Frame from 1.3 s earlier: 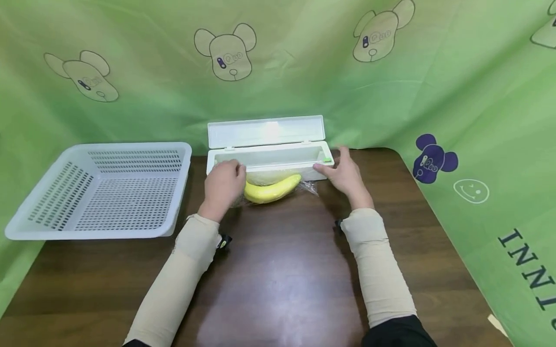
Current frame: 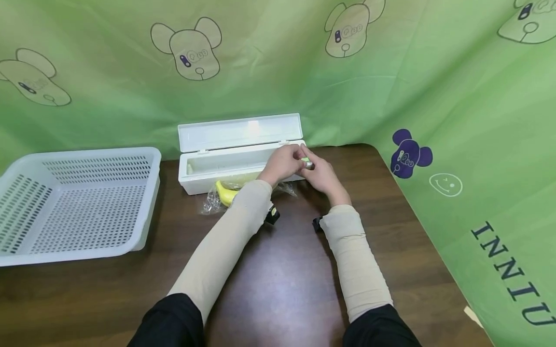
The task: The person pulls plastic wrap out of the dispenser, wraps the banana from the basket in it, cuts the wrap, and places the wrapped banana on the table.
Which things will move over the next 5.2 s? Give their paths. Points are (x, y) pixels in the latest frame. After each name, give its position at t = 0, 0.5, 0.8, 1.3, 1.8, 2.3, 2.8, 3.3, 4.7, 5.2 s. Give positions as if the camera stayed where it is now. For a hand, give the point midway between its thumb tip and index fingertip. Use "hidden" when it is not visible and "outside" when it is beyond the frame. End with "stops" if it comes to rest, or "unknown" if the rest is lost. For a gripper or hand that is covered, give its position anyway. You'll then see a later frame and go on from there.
small green cutter slider: (307, 161) (303, 160) (302, 160) (300, 161) (298, 161) (295, 161) (282, 163) (274, 164) (252, 166) (245, 167)
left hand: (318, 162) (315, 163) (314, 163) (311, 164) (309, 164) (307, 165) (296, 165) (288, 166) (264, 167) (258, 168)

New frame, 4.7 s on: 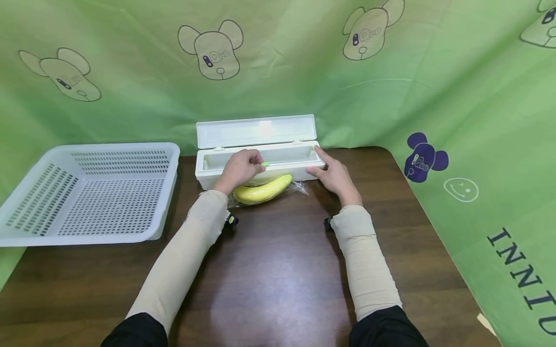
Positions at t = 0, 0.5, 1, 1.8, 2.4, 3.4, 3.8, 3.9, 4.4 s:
small green cutter slider: (266, 165) (259, 165) (250, 166) (234, 168) (227, 168) (216, 169) (209, 170) (208, 171) (200, 170)
left hand: (278, 166) (273, 167) (263, 168) (247, 168) (240, 170) (229, 170) (222, 170) (221, 170) (216, 170)

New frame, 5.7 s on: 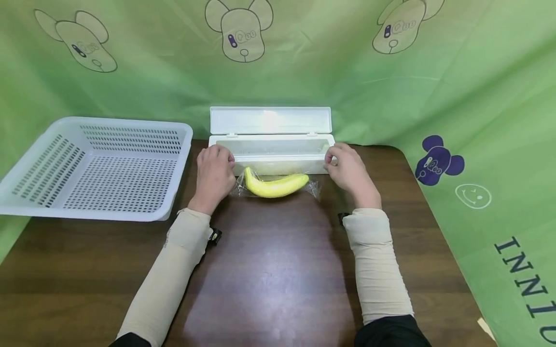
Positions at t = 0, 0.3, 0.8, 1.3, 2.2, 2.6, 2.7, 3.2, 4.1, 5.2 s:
yellow bananas: (275, 187) (275, 187) (275, 187) (275, 187) (275, 187) (266, 202) (266, 202) (267, 196) (254, 193) (251, 190)
clear plastic wrap sheet: (276, 174) (279, 183) (277, 194) (277, 200) (276, 200) (267, 200) (267, 200) (267, 194) (254, 191) (255, 185)
left hand: (245, 163) (249, 164) (245, 182) (247, 197) (258, 186) (272, 191) (272, 192) (274, 181) (281, 179) (259, 166)
right hand: (343, 165) (347, 169) (351, 188) (348, 200) (324, 180) (286, 195) (286, 197) (286, 196) (270, 193) (270, 191)

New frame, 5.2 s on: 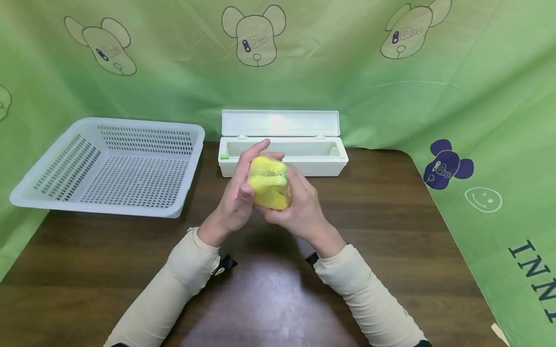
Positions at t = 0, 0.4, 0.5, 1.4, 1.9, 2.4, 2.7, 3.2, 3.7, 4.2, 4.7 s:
yellow bananas: (269, 183) (270, 182) (264, 186) (269, 179) (264, 184) (267, 178) (271, 178) (298, 198) (307, 206) (302, 198) hidden
clear plastic wrap sheet: (269, 181) (270, 181) (264, 185) (268, 178) (263, 184) (266, 178) (270, 178) (297, 199) (307, 206) (301, 199) hidden
left hand: (273, 162) (251, 153) (255, 159) (268, 152) (270, 146) (257, 141) (252, 140) (275, 155) (284, 164) (268, 163) unknown
right hand: (281, 190) (283, 186) (280, 188) (286, 180) (282, 186) (288, 180) (296, 178) (356, 209) (383, 208) (381, 211) unknown

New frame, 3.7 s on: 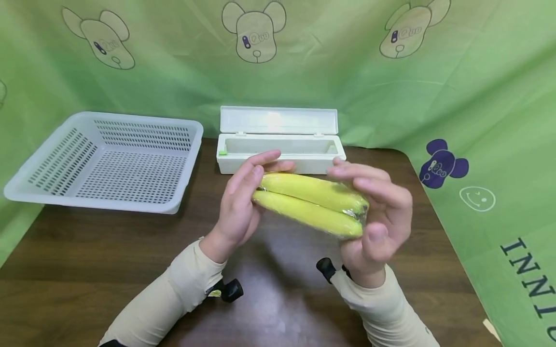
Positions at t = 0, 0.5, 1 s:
left hand: (285, 161) (270, 160) unknown

